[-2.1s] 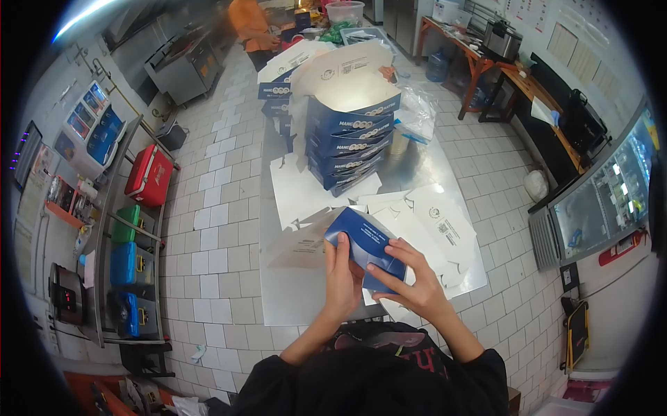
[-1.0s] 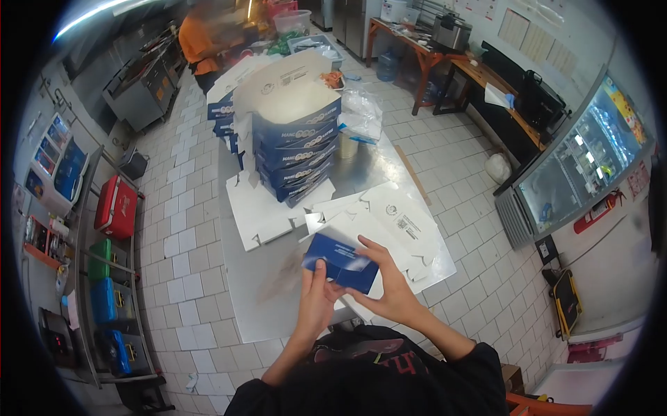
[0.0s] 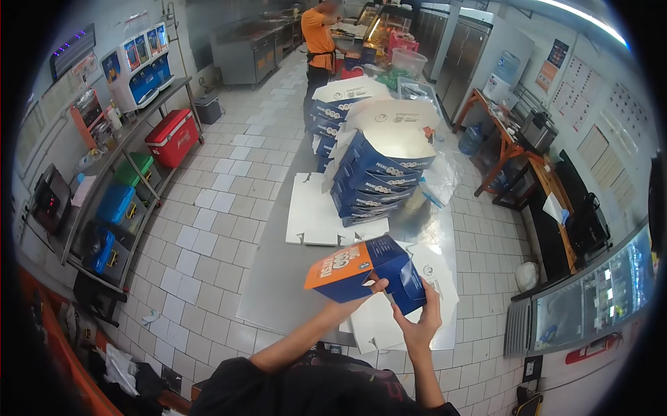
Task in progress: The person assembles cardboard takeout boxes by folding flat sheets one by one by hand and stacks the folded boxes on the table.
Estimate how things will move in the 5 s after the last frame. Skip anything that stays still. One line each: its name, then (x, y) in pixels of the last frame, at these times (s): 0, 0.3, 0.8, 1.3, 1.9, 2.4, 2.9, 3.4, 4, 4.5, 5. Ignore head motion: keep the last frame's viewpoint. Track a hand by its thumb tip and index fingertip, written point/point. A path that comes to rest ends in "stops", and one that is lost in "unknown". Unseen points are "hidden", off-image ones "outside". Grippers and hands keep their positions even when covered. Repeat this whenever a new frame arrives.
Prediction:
blue and orange cardboard takeout box: (373, 270) (352, 281) (397, 123) (395, 135) stops
blue and orange cardboard takeout box: (417, 296) (417, 296) (417, 296) (398, 292) (399, 291) (367, 280) (371, 279) (374, 288) (364, 269) (382, 291) (392, 291)
left hand: (384, 282)/(376, 280) (364, 283)/(366, 272) (313, 302)/(321, 299) (302, 305)/(310, 304) (318, 297)/(326, 299) (329, 280)/(340, 283) (335, 290)/(350, 292) (356, 295)/(351, 296) (360, 302)/(357, 301) (373, 334)/(373, 286) (357, 314)/(360, 270)
right hand: (395, 306)/(424, 280) (379, 300)/(404, 275) (437, 125)/(430, 129) (350, 310)/(371, 285) (364, 326)/(367, 308) (383, 346)/(373, 331) (362, 339)/(348, 324) (351, 353)/(342, 340) (376, 322)/(379, 323) (401, 299)/(389, 302) (376, 310)/(383, 311)

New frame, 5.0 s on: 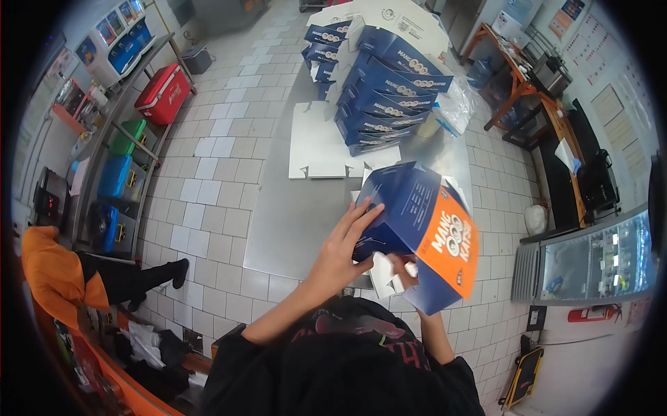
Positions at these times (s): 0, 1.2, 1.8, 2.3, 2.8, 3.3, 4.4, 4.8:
blue and orange cardboard takeout box: (415, 231) (376, 242) (332, 231) (294, 231) (306, 220) (280, 243) (227, 309) (223, 319)
left hand: (373, 258)/(375, 205) (304, 233)/(323, 230) (336, 255)/(323, 231) (274, 218)/(289, 212) (268, 217)/(276, 205) (271, 230)/(281, 215) (221, 299)/(223, 280) (212, 309)/(212, 293)
right hand: (395, 253)/(403, 254) (416, 269)/(408, 241) (353, 252)/(358, 234) (316, 274)/(327, 206) (320, 290)/(306, 262) (332, 269)/(316, 251) (255, 313)/(231, 303) (250, 325)/(229, 328)

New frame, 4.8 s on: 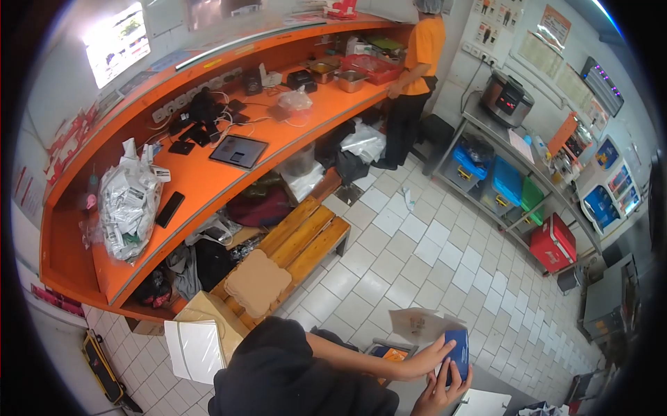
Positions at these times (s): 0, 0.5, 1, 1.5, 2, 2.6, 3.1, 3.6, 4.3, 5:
blue and orange cardboard takeout box: (443, 345) (451, 354) (445, 365) (434, 358) (449, 379) (452, 394) outside hidden hidden hidden
left hand: (455, 341)/(456, 335) (462, 350)/(463, 345) (461, 361)/(463, 358) (459, 362)/(460, 360) (472, 361)/(469, 365) (470, 408)/(470, 401) outside outside unknown
right hand: (435, 374)/(446, 361) (444, 380)/(452, 369) (433, 390)/(453, 385) (437, 385)/(458, 376) (450, 403)/(480, 407) outside unknown

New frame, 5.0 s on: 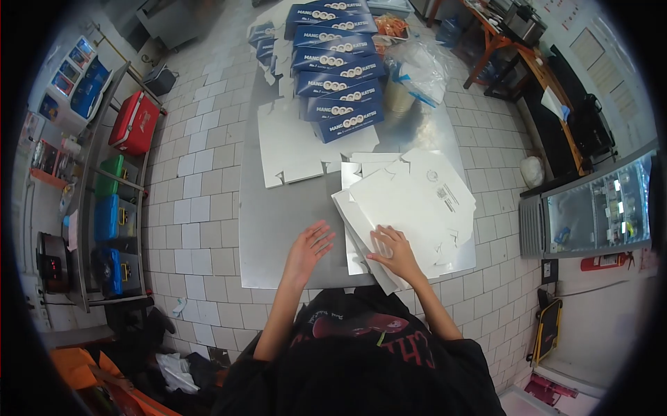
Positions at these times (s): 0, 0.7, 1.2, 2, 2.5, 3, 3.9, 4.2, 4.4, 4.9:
blue and orange cardboard takeout box: (404, 216) (373, 221) (359, 214) (299, 195) (300, 183) (319, 182) (372, 160) (400, 192) (401, 187) (365, 195)
left hand: (308, 231)/(321, 223) (321, 228)/(346, 220) (349, 232)/(344, 223) (321, 237)/(313, 236) (331, 234)/(317, 232) (343, 232)/(323, 229) (357, 250)/(362, 201) (365, 255)/(352, 193) (376, 260)/(365, 198) (331, 250)/(290, 205)
right hand: (372, 252)/(375, 233) (391, 294)/(369, 275) (363, 296)/(351, 283) (374, 255)/(383, 262) (364, 262)/(378, 267) (361, 260)/(367, 258) (426, 164)/(414, 176) (398, 215)/(404, 209) (399, 213)/(408, 215) (429, 206)/(420, 197)

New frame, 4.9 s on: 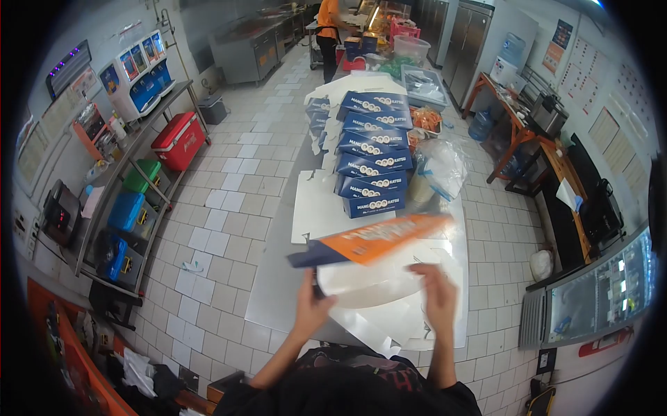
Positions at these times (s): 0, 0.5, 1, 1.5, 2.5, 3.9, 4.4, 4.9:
blue and orange cardboard takeout box: (375, 262) (364, 285) (367, 273) (363, 272) (338, 278) (346, 274) (308, 253) (338, 244)
blue and orange cardboard takeout box: (394, 317) (394, 317) (394, 317) (394, 317) (394, 317) (394, 317) (380, 280) (399, 278)
left hand: (340, 298)/(315, 257) (299, 304)/(299, 260) (364, 301)/(357, 281) (348, 274)/(345, 265) (324, 254)/(329, 250) (360, 286)/(349, 287) (314, 254)/(298, 244) (339, 278)/(337, 277)
right hand: (422, 276)/(416, 270) (412, 300)/(405, 280) (367, 294)/(391, 276) (353, 315)/(382, 257) (362, 314)/(354, 294) (380, 307)/(396, 278) (330, 316)/(351, 275) (398, 333)/(385, 316)

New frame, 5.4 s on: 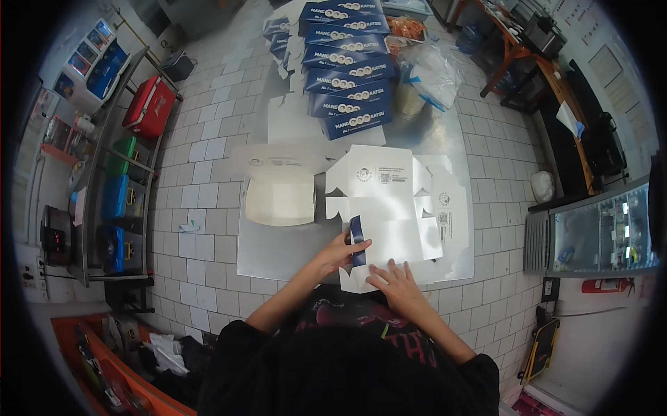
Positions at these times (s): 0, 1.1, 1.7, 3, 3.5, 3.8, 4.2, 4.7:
blue and orange cardboard takeout box: (382, 216) (419, 211) (474, 203) (392, 200) (393, 223) (366, 219) (370, 209) (393, 197)
left hand: (372, 241)/(365, 227) (420, 251)/(400, 223) (408, 249)/(445, 217) (313, 208)/(328, 197) (345, 230)/(338, 198) (384, 244)/(378, 219) (386, 211)/(389, 206) (359, 190)/(372, 186)
right hand: (383, 289)/(371, 278) (415, 261)/(422, 264) (503, 236)/(480, 233) (496, 230)/(488, 230) (437, 246)/(432, 229) (406, 247)/(422, 219) (377, 275)/(399, 228) (410, 267)/(410, 239)

